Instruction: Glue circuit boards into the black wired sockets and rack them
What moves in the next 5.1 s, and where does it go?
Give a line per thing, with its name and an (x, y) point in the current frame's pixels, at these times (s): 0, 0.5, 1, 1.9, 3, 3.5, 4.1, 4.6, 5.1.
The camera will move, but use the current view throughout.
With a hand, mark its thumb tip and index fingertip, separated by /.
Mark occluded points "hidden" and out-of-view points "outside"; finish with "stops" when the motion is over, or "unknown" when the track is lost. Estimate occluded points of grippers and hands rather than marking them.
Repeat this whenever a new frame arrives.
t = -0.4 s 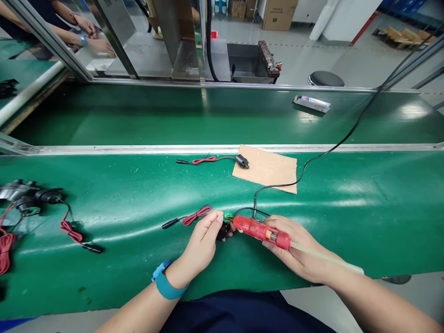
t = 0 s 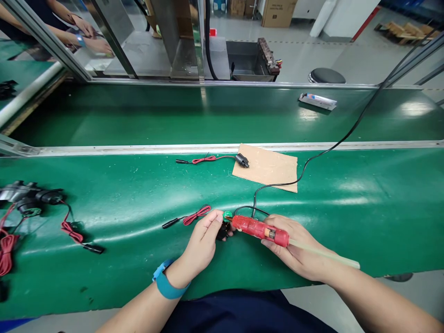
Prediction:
red hot glue gun: (261, 230) (262, 232) (262, 233) (262, 238) (302, 198) stops
black wired socket with green circuit board: (224, 227) (224, 226) (224, 226) (226, 225) (210, 265) (186, 274) (182, 277) (192, 272) (191, 276)
left hand: (225, 215)/(233, 226) (224, 215)/(232, 225) (225, 216)/(231, 226) (223, 221)/(224, 235) (214, 247)/(217, 268) (190, 252)/(195, 271) (178, 263)/(196, 252) (201, 279)/(205, 260) (202, 282)/(206, 266)
right hand: (265, 239)/(266, 242) (267, 242)/(271, 246) (269, 243)/(272, 248) (273, 243)/(266, 238) (223, 252)/(221, 260) (262, 194)/(259, 166) (201, 267)/(197, 278) (206, 274)/(209, 272) (206, 279)/(209, 276)

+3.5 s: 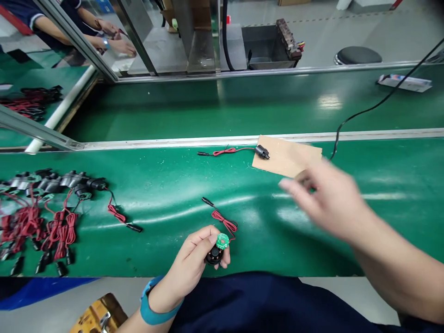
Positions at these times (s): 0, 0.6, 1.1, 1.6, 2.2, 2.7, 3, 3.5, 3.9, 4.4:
black wired socket with green circuit board: (216, 252) (213, 254) (221, 251) (220, 254) (222, 253) (223, 255) (225, 257) (221, 254) (223, 251) (222, 245)
left hand: (219, 234)/(223, 250) (208, 242)/(222, 234) (228, 258)/(231, 242) (230, 260)/(232, 247) (224, 255)/(233, 246) (225, 258)/(231, 255) (227, 258)/(232, 255) (225, 255)/(226, 241) (226, 252)/(233, 235) (228, 247)/(230, 238)
right hand: (287, 183)/(284, 154) (230, 246)/(227, 255) (235, 252)/(236, 252) (235, 256)/(237, 255) (238, 269)/(241, 266) (238, 262)/(235, 260) (241, 261)/(246, 269) (229, 270)/(224, 245) (226, 255)/(221, 246) (226, 254)/(223, 245)

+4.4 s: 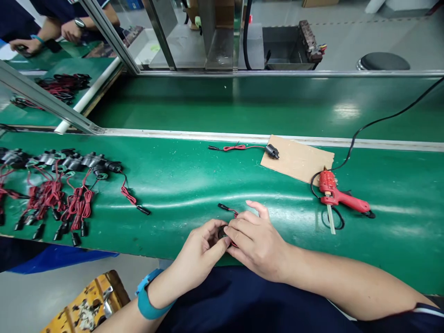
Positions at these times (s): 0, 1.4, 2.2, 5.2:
black wired socket with green circuit board: (223, 234) hidden outside hidden
black wired socket with green circuit board: (114, 166) hidden hidden (100, 186)
right hand: (226, 243)/(225, 234) outside (132, 323)/(141, 304) unknown

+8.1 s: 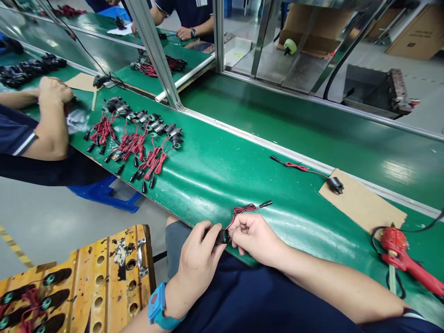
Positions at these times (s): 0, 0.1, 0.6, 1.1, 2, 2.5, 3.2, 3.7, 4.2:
black wired socket with green circuit board: (223, 237) (223, 237) (224, 237) (224, 237) (228, 237) (229, 238) (228, 237) (230, 239) (232, 242)
left hand: (218, 238)/(223, 226) (219, 238)/(222, 227) (225, 241)/(225, 227) stops
right hand: (230, 236)/(231, 238) (232, 238)/(232, 239) (234, 238)/(233, 242) (237, 234)/(237, 242) (237, 235)/(234, 243) (236, 234)/(233, 241) (235, 238)/(238, 248) unknown

